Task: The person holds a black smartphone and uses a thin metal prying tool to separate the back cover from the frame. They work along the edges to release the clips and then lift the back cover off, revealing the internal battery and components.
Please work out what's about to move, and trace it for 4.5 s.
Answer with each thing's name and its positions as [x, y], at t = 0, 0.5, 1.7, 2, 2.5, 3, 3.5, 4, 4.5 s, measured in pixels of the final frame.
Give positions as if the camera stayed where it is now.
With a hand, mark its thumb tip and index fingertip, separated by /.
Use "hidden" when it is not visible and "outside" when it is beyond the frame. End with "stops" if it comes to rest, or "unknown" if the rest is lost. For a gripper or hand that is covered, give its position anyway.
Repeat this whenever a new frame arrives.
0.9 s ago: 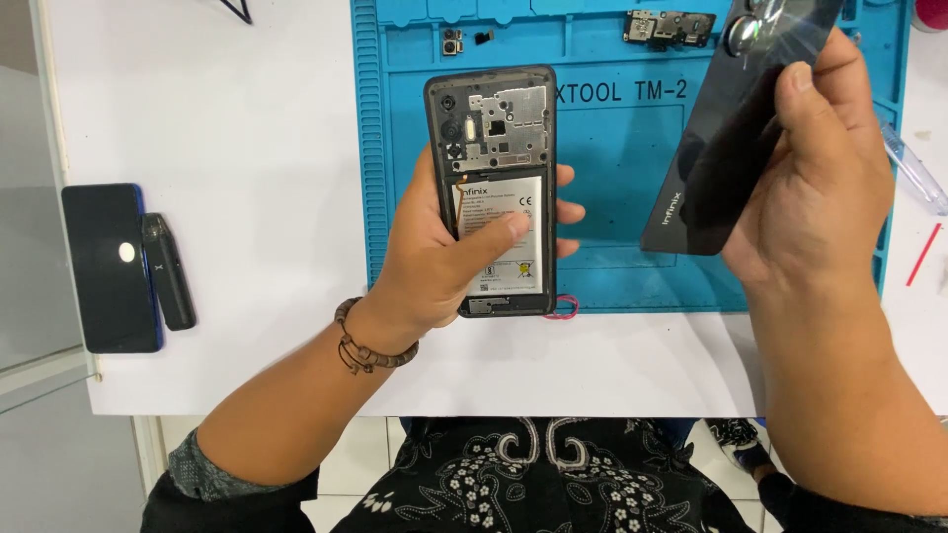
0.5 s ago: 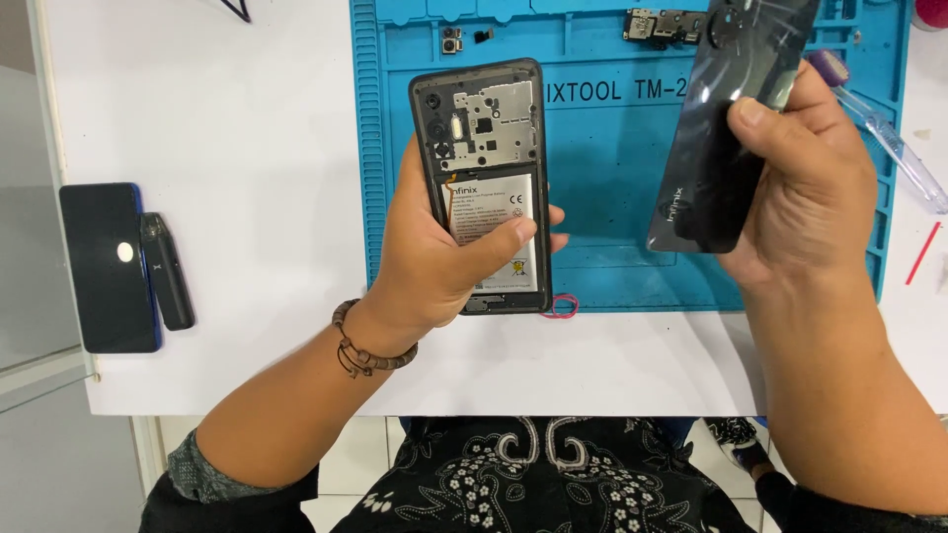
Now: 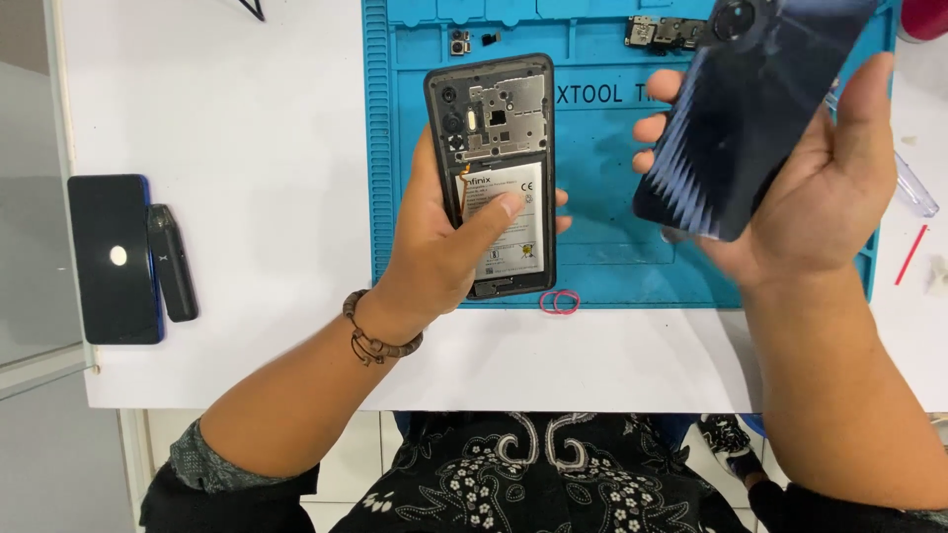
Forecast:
opened black smartphone with exposed battery: [493, 176] [489, 173] [496, 176] [501, 173] [506, 177] [549, 173] [563, 232] [574, 230] [581, 232]
dark phone back cover: [752, 104] [836, 43] [848, 98] [828, 98] [843, 110] stops
silver precision screwdriver: hidden [774, 247] [774, 247] [774, 247] [774, 247] [774, 247] [774, 247] [774, 247] [809, 210]
left hand: [516, 196]/[495, 120] [454, 173]/[489, 106] [419, 159]/[509, 98] [408, 168]/[508, 96] [412, 205]/[493, 99] [509, 248]/[419, 58] [536, 273]/[570, 181] [539, 269]/[574, 186] [551, 274]/[584, 185]
right hand: [882, 73]/[706, 43] [818, 94]/outside [810, 146]/[886, 59] [795, 145]/[867, 61] [568, 285]/[638, 121] [585, 254]/[615, 115] [596, 273]/[587, 196] [730, 229]/[765, 165] [800, 214]/[821, 204]

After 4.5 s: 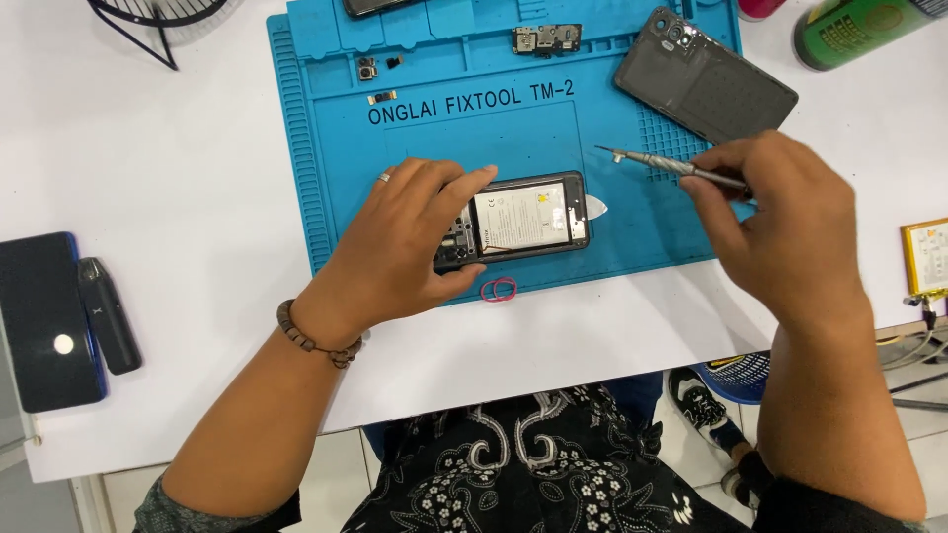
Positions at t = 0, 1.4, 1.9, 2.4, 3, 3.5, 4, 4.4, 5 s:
opened black smartphone with exposed battery: [504, 221] [504, 221] [509, 224] [505, 224] [500, 215] [483, 216] [500, 197] [499, 198] [477, 186]
silver precision screwdriver: [678, 167] [640, 185] [843, 173] [789, 163] [688, 206] [697, 198] stops
thin metal prying pick: [595, 207] [629, 199] [793, 189] [786, 190] [775, 192] stops
left hand: [483, 267]/[490, 175] [473, 269]/[487, 180] [484, 269]/[495, 186] [489, 272]/[488, 188] [477, 265]/[466, 166] [458, 247]/[443, 150] [399, 234]/[415, 130] [398, 281]/[370, 205] [438, 253]/[396, 156]
right hand: [689, 179]/[703, 168] [620, 210]/[642, 212] [809, 185]/[810, 179] [766, 190]/[788, 173] [680, 213]/[666, 186] [526, 248]/[491, 181] [564, 213]/[518, 171] [582, 214]/[526, 174] [552, 220]/[489, 185]

